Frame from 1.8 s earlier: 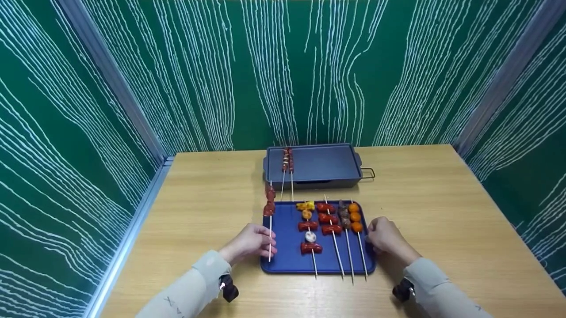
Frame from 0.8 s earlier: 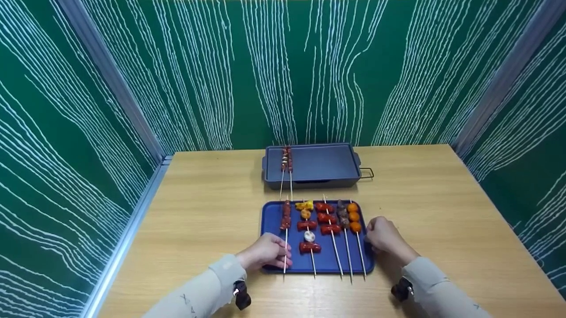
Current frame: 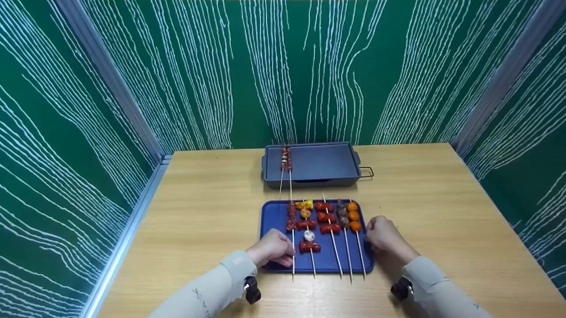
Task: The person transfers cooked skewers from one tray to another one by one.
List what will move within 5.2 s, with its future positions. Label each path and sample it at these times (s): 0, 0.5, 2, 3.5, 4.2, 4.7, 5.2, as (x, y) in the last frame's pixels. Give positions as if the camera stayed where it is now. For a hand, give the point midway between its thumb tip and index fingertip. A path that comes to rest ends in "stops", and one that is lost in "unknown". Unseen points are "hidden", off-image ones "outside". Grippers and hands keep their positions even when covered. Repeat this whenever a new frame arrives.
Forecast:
left hand: (306, 253) (306, 253) (301, 183) (290, 183) (295, 183) (295, 183) (290, 183)

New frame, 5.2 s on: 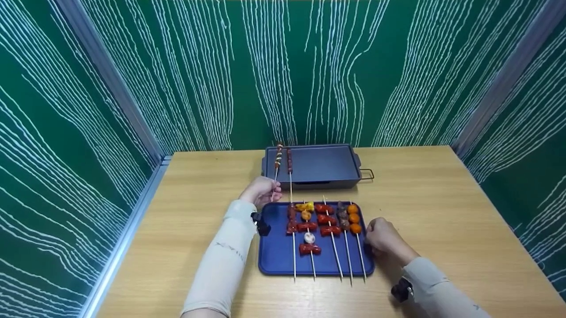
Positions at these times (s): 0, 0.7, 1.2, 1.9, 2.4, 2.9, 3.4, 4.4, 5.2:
red and white mixed skewer: (277, 167) (275, 163) (272, 163) (273, 169) (275, 177) (277, 188) (276, 202) (275, 229) (282, 231)
left hand: (290, 185) (289, 183) (287, 185) (288, 192) (289, 201) (289, 216) (288, 229) (288, 252) (294, 255)

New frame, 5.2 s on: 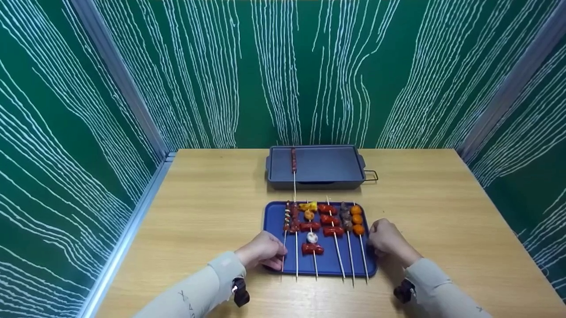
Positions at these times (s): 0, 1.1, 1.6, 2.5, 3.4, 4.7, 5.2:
left hand: (297, 254) (295, 254) (300, 224) (306, 199) (306, 190) (311, 187) (310, 186)

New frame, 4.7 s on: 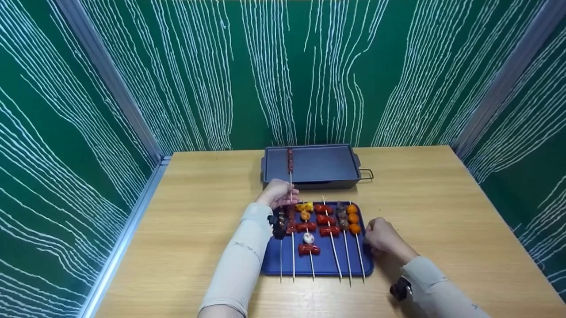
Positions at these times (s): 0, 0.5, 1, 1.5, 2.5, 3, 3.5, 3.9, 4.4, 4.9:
thin red sausage skewer: (291, 171) (291, 171) (289, 169) (287, 167) (276, 180) (275, 190) (271, 201) (270, 213) (270, 226) (271, 235)
left hand: (306, 187) (305, 186) (302, 184) (301, 186) (291, 201) (289, 214) (286, 225) (284, 237) (284, 250) (285, 258)

